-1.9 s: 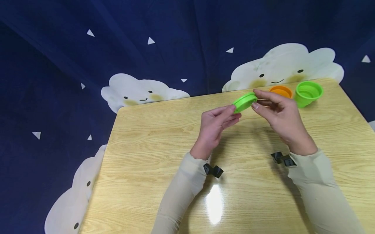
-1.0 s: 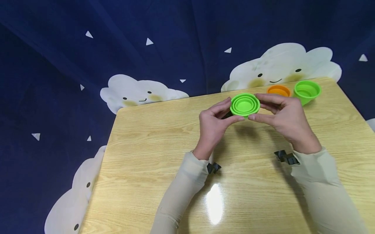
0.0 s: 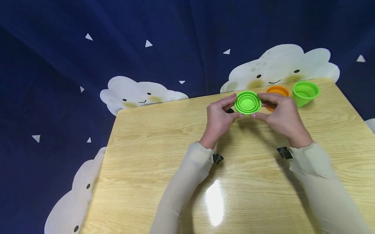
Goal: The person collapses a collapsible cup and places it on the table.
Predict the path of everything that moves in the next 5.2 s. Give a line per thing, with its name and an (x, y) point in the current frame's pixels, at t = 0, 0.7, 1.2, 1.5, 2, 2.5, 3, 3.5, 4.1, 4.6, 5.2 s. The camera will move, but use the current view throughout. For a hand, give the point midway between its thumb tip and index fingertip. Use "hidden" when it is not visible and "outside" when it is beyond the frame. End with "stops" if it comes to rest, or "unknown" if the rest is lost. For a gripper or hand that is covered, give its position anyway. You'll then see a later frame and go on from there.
green collapsible cup: (248, 103) (251, 106) (250, 111) (251, 113) (252, 112) (255, 113) stops
orange collapsible cup: (277, 95) (277, 95) (277, 95) (277, 95) (277, 95) (277, 95) (277, 95) (277, 95) (279, 97) (275, 97) (265, 99)
left hand: (242, 105) (244, 110) (245, 114) (245, 116) (242, 117) (246, 110) (257, 104) (267, 97) (272, 95) (270, 94) (257, 98)
right hand: (255, 106) (255, 110) (255, 115) (255, 116) (254, 118) (258, 113) (285, 103) (288, 98) (287, 97) (283, 96) (271, 102)

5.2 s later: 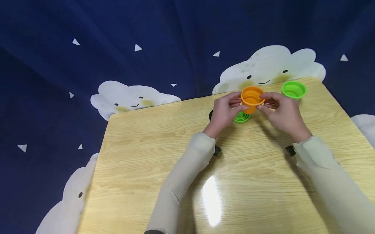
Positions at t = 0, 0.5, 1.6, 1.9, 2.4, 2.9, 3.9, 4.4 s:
orange collapsible cup: (253, 99) (232, 109) (227, 115) (228, 117) (229, 122) (230, 123) (235, 119) (225, 114)
left hand: (247, 99) (225, 109) (221, 117) (222, 117) (223, 117) (225, 114) (231, 132) (223, 120)
right hand: (260, 102) (243, 112) (235, 121) (237, 120) (239, 118) (238, 113) (237, 111) (237, 109)

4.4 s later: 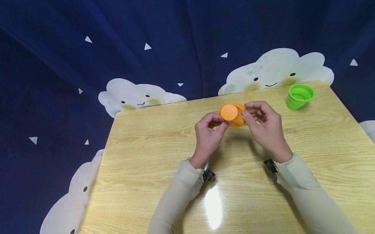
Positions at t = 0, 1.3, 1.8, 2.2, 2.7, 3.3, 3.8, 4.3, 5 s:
left hand: (230, 121) (230, 126) (228, 126) (228, 123) (226, 117) (228, 112) stops
right hand: (245, 110) (246, 121) (246, 115) (249, 117) (248, 116) (247, 111) stops

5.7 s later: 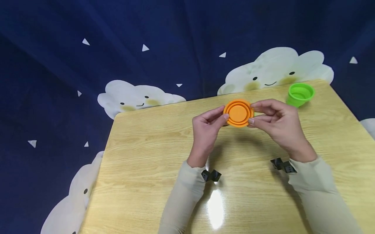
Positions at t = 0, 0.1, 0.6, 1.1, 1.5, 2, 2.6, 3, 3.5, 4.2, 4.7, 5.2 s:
orange collapsible cup: (238, 113) (238, 113) (240, 112) (242, 111) (243, 111) (241, 112) (243, 113) (245, 113) (253, 109) (261, 107) (265, 108) (268, 110)
left hand: (228, 111) (228, 111) (228, 111) (233, 113) (233, 113) (233, 113) (238, 116) (240, 115) (247, 111) (257, 110) (262, 111) (266, 114)
right hand: (253, 114) (252, 111) (251, 109) (252, 108) (252, 106) (253, 111) (251, 115) (253, 115) (259, 112) (269, 109) (274, 111) (275, 113)

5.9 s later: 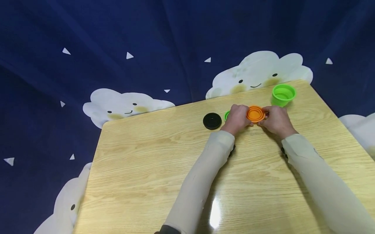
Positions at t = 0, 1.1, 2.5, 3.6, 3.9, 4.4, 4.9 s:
green collapsible cup: (283, 96) (283, 96) (283, 96) (260, 100) (242, 107) (224, 116) (220, 118)
left hand: (253, 120) (265, 104) (279, 96) (253, 103) (235, 110) (218, 117) (216, 123)
right hand: (261, 116) (281, 110) (290, 97) (268, 101) (250, 107) (232, 116) (230, 118)

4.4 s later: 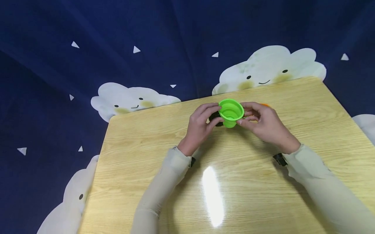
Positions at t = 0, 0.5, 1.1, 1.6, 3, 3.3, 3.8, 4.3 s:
green collapsible cup: (231, 112) (227, 115) (227, 118) (228, 129) (231, 122) (226, 120) (226, 113) (229, 115)
left hand: (224, 114) (222, 120) (223, 120) (223, 121) (229, 132) (222, 125) (221, 119) (225, 123)
right hand: (239, 113) (237, 115) (238, 121) (239, 120) (238, 113) (237, 112) (237, 122) (238, 119)

